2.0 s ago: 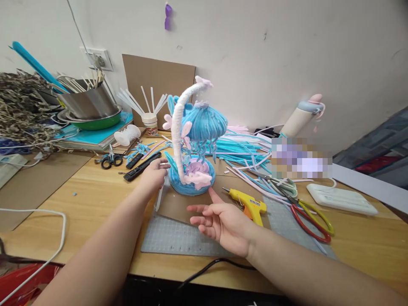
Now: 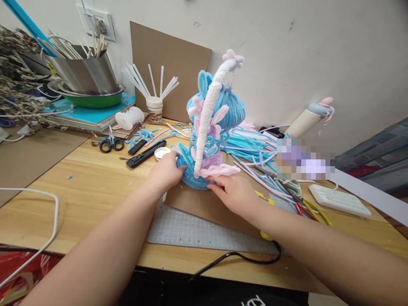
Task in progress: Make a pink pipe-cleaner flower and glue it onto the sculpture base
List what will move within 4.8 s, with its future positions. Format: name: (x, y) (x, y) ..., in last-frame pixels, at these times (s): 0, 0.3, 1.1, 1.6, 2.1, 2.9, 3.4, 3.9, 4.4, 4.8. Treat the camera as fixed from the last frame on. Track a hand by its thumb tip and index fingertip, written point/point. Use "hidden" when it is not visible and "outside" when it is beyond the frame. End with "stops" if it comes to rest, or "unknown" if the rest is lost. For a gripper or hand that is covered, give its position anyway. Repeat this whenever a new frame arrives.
left hand: (185, 166)/(181, 161) (185, 167)/(181, 160) (185, 167)/(181, 161) (189, 169)/(183, 161) (189, 170)/(181, 161) (177, 153)/(171, 149) (251, 226)/(229, 233) (278, 238)/(276, 276) (268, 213)/(262, 234) (259, 202)/(259, 209)
right hand: (210, 184)/(205, 180) (207, 181)/(205, 177) (218, 198)/(215, 204) (222, 229)/(220, 203) (235, 243)/(228, 219) (265, 211)/(252, 232) (269, 208)/(231, 224) (303, 206)/(271, 246) (336, 227)/(254, 224) (334, 220)/(262, 219)

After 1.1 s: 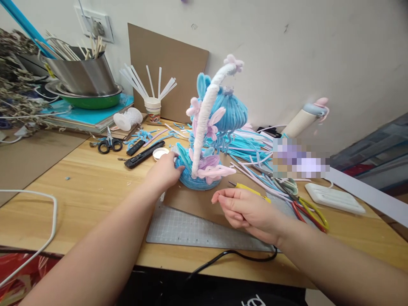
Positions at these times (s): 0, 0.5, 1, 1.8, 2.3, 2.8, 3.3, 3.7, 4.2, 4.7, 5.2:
left hand: (183, 167)/(179, 161) (187, 169)/(181, 161) (187, 170)/(180, 161) (175, 153)/(169, 149) (247, 224)/(226, 231) (273, 234)/(271, 271) (264, 211)/(258, 231) (254, 200)/(255, 207) (259, 210)/(255, 215) (322, 232)/(323, 230) (315, 242)/(306, 244)
right hand: (215, 197)/(212, 203) (220, 228)/(218, 202) (232, 241)/(226, 218) (261, 209)/(249, 230) (265, 206)/(228, 222) (297, 203)/(266, 242) (328, 223)/(250, 222) (326, 216)/(257, 217) (317, 209)/(257, 221) (307, 238)/(294, 259) (291, 243)/(289, 246)

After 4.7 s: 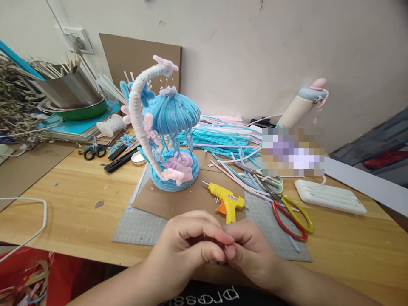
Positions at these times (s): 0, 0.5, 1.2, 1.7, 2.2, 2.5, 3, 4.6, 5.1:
left hand: (231, 247)/(236, 244) (227, 256)/(224, 256) (219, 232)/(212, 248) (221, 230)/(215, 242) (231, 259)/(227, 250) (227, 249)/(220, 258) (133, 183)/(124, 189) (142, 165)/(144, 169) (143, 165)/(144, 168)
right hand: (224, 250)/(227, 268) (212, 254)/(228, 254) (212, 246)/(224, 254) (213, 262)/(221, 266) (222, 265)/(224, 257) (219, 252)/(223, 261) (223, 174)/(233, 187) (206, 209)/(200, 213) unknown

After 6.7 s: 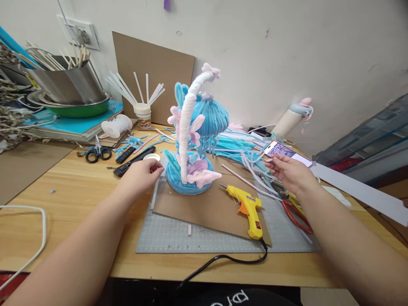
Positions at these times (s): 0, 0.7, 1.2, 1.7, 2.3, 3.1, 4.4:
scissors with red and yellow handles: (295, 212) (295, 212) (300, 203) (296, 206) (290, 210) stops
short pale pink pipe-cleaner piece: hidden (281, 153) (294, 153) (279, 158) (257, 166) hidden hidden
left hand: (164, 168)/(162, 173) (165, 169)/(162, 174) (164, 170)/(163, 174) (165, 170)/(163, 174) (165, 170)/(163, 175) (182, 189)/(174, 177) (182, 191)/(175, 180)
right hand: (269, 157)/(270, 161) (284, 156)/(280, 153) (284, 156)/(284, 163) unknown

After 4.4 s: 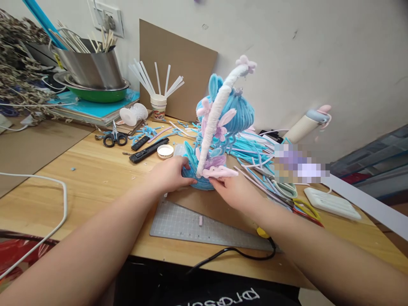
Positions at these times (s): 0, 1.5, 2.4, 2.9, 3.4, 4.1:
left hand: (195, 182)/(187, 172) (204, 178)/(204, 175) (207, 171)/(205, 176) (206, 173)/(204, 174) (205, 178)/(209, 177) (206, 173)/(201, 179)
right hand: (211, 179)/(204, 176) (245, 163)/(242, 158) (240, 171)/(229, 170) (240, 174)/(229, 171) stops

